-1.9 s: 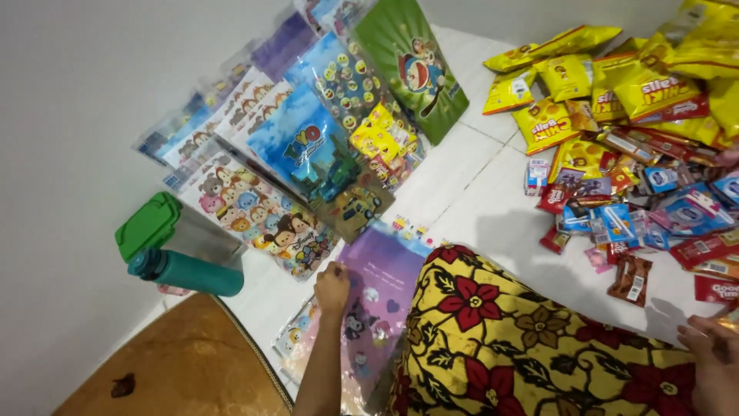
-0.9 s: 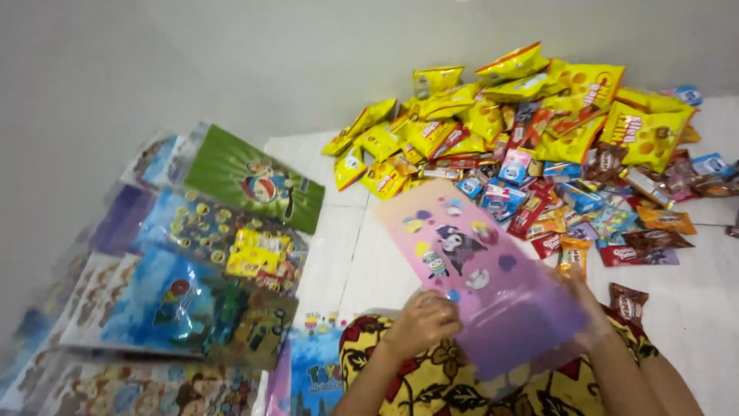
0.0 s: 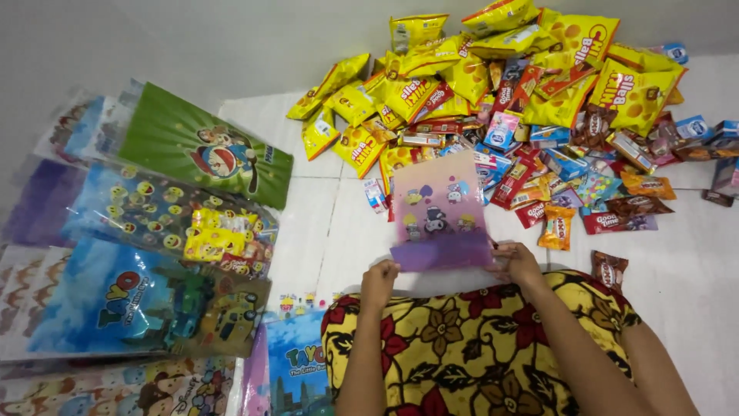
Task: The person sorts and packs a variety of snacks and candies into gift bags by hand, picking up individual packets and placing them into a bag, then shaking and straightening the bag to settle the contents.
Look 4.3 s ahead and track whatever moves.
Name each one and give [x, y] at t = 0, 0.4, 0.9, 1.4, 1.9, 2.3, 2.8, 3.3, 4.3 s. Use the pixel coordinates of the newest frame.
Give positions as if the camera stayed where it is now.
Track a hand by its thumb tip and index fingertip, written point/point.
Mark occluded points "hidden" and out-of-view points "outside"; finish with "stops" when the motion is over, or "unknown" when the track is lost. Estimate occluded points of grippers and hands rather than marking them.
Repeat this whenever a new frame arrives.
small pink and blue milk carton: [374, 196] [374, 196] [374, 196] [374, 196] [374, 196] [374, 196] [374, 196] [377, 195] [389, 246]
left hand: [399, 264]/[401, 271] [407, 267]/[407, 270] [411, 289]/[417, 287] [409, 283]/[402, 264] [425, 266]/[424, 268] [414, 274]/[422, 257] [405, 244]/[402, 227] [384, 194]/[388, 187] [389, 247]/[365, 228]
right hand: [503, 266]/[498, 248] [499, 243]/[506, 226] [496, 289]/[486, 276] [487, 261]/[494, 256] [478, 271]/[495, 269] [471, 270]/[473, 253] [479, 263]/[470, 258] [482, 266]/[474, 255] [485, 277]/[476, 267]

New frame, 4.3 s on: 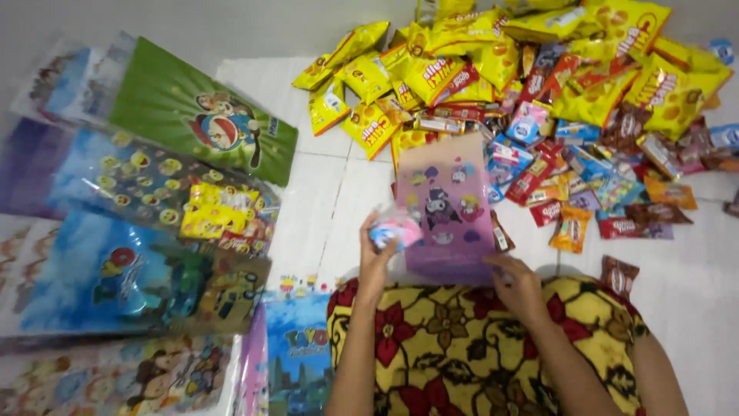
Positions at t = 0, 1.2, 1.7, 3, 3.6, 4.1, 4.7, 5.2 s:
pink and purple cartoon gift bag: [446, 209] [442, 219] [442, 224] [437, 220] [437, 218] [440, 222] stops
small pink and blue milk carton: [395, 232] hidden [433, 275] stops
orange snack packet: [570, 229] [570, 229] [570, 229] [478, 272] [461, 274] [470, 282] stops
left hand: [399, 238]/[374, 214] [424, 263]/[426, 259] [434, 290]/[416, 259] [428, 294]/[425, 256] [429, 294]/[425, 255] [430, 294]/[428, 255] [415, 289]/[428, 254] [423, 287]/[427, 253]
right hand: [493, 273]/[484, 262] [493, 283]/[495, 253] [499, 269]/[498, 261] [474, 283]/[473, 265] [467, 263]/[465, 263] [515, 233]/[504, 231] [515, 255]/[509, 245] [522, 238]/[534, 210]

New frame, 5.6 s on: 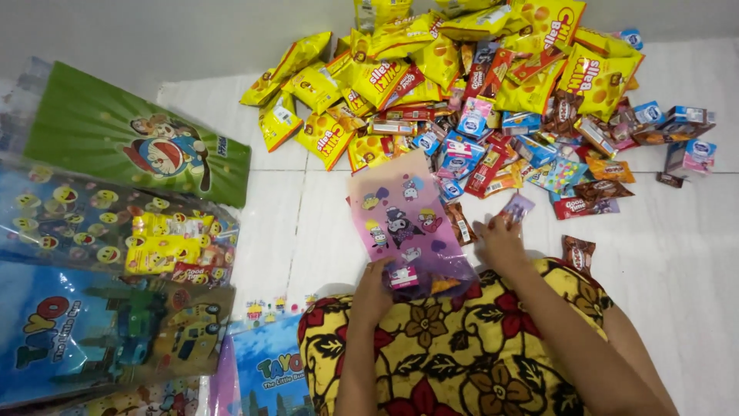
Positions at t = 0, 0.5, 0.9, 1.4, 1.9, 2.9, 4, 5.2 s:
red Good Time cookie packet: [512, 214] [485, 225] [439, 292] [424, 274] [428, 275] [436, 272] [438, 271] [425, 274]
left hand: [392, 291]/[394, 259] [395, 296]/[393, 262] [395, 296]/[392, 263] [396, 296]/[392, 262] [390, 292]/[393, 262] [396, 293]/[392, 260] [397, 295]/[394, 262] [363, 296]/[376, 267]
right hand: [475, 249]/[475, 224] [507, 232]/[510, 224] [465, 276]/[461, 267] [434, 264]/[429, 257] [481, 240]/[469, 231] [499, 246]/[498, 238] [498, 250]/[496, 243] [564, 173]/[567, 147]

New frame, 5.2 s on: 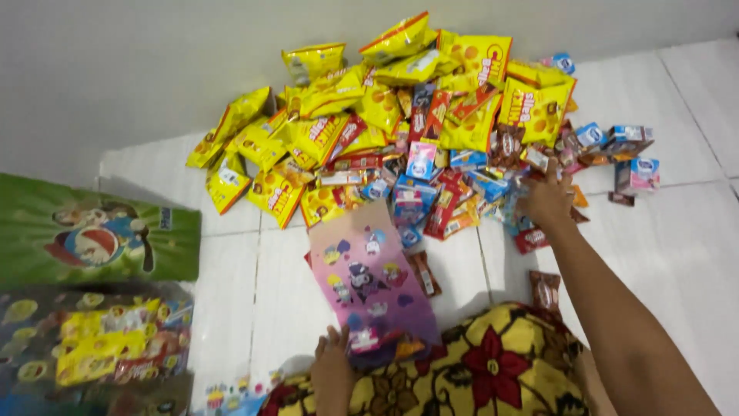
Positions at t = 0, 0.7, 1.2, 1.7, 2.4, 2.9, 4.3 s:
pink and purple cartoon gift bag: [371, 283] [367, 277] [363, 281] [352, 300] [358, 292] [361, 291] [363, 282]
orange snack packet: [409, 348] [406, 344] [400, 352] [392, 366] [396, 355] hidden hidden
red Good Time cookie packet: [393, 337] hidden hidden [377, 331] [382, 325] stops
gold and orange wafer bar: [540, 162] [535, 225] [398, 371] [394, 345] [401, 350] [397, 333] [399, 328]
left hand: [335, 361]/[346, 326] [338, 348]/[343, 320] [348, 358]/[328, 319] [365, 374]/[335, 330] [364, 369]/[339, 324] [346, 364]/[340, 337] [333, 351]/[335, 354]
right hand: [521, 207]/[520, 180] [518, 234]/[552, 210] [415, 362]/[404, 349] [410, 335]/[412, 327] [407, 362]/[405, 351] [402, 329]/[400, 313] [440, 306]/[438, 304]

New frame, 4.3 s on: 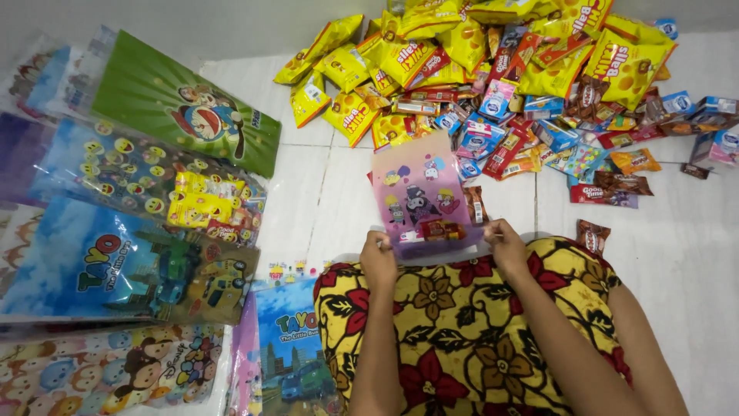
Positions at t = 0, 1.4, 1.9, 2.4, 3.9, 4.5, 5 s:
pink and purple cartoon gift bag: [423, 194] [468, 196] [448, 215] [444, 219] [418, 161] [455, 190] [425, 186]
left hand: [388, 242]/[389, 245] [356, 176]/[363, 182] [357, 184]/[364, 185] [427, 266]/[409, 230] [413, 221]/[396, 232] [415, 233]/[406, 224] [407, 228]/[399, 232]
right hand: [486, 232]/[485, 231] [595, 130]/[592, 134] [545, 143]/[548, 143] [461, 251]/[471, 233] [456, 240]/[453, 215] [452, 254]/[454, 256] [458, 236]/[456, 220]

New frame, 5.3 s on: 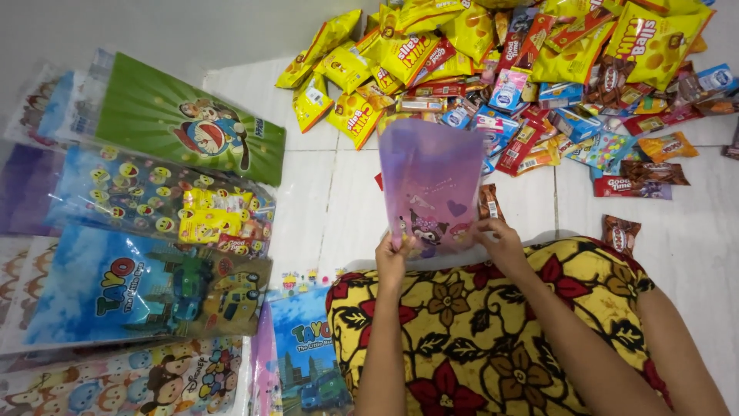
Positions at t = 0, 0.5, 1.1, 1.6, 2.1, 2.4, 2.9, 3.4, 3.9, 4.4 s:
pink and purple cartoon gift bag: [432, 191] [427, 199] [441, 200] [453, 201] [461, 192] [422, 190] [424, 194] [454, 207] [440, 201] [456, 197]
left hand: [417, 235]/[408, 242] [412, 235]/[404, 225] [435, 261]/[418, 237] [440, 259]/[408, 244] [432, 246]/[420, 233] [433, 245]/[429, 242] [425, 244]/[419, 247] [440, 241]/[421, 230] [416, 245]/[404, 237] [426, 259]/[417, 239]
right hand: [472, 233]/[471, 226] [478, 226]/[479, 223] [483, 225]/[487, 224] [470, 239]/[472, 233] [467, 239]/[471, 232] [478, 227]/[477, 219] [485, 226]/[482, 219] [466, 247]/[467, 224] [465, 241]/[462, 234] [455, 263]/[464, 246]

